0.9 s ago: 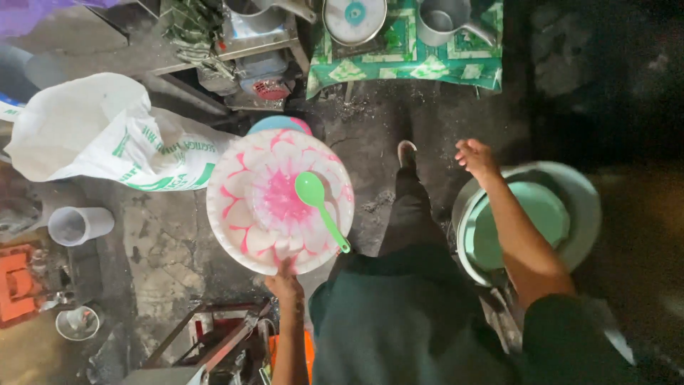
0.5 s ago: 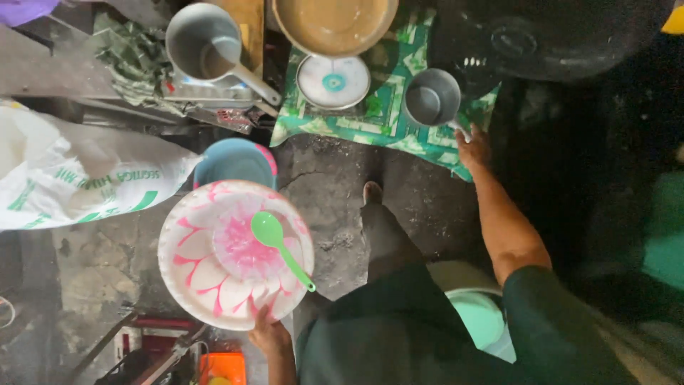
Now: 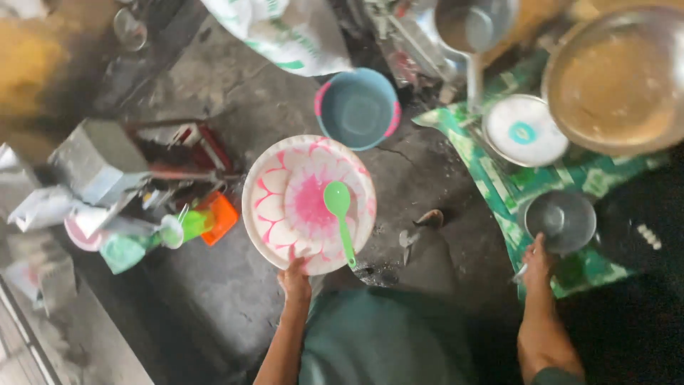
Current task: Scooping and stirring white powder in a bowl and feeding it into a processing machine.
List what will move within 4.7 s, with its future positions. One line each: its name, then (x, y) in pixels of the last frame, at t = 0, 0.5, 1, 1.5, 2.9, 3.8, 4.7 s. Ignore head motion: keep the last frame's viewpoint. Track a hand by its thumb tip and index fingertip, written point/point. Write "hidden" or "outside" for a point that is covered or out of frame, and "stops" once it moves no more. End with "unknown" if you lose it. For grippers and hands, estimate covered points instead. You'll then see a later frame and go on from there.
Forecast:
pink and white floral bowl with green spoon: (309, 204) (212, 255) (178, 290) (168, 279) (153, 262) (153, 265) (144, 262)
gray plastic water dipper: (560, 221) (392, 214) (191, 128) outside outside outside outside
left hand: (302, 258)/(297, 254) (230, 295)/(229, 300) (199, 307)/(209, 314) (187, 274)/(196, 277) (148, 231)/(164, 234) (153, 240)/(171, 241) (147, 238)/(161, 241)
right hand: (542, 231)/(531, 247) (416, 221)/(419, 232) (228, 138)/(240, 147) outside/(10, 126) outside outside outside

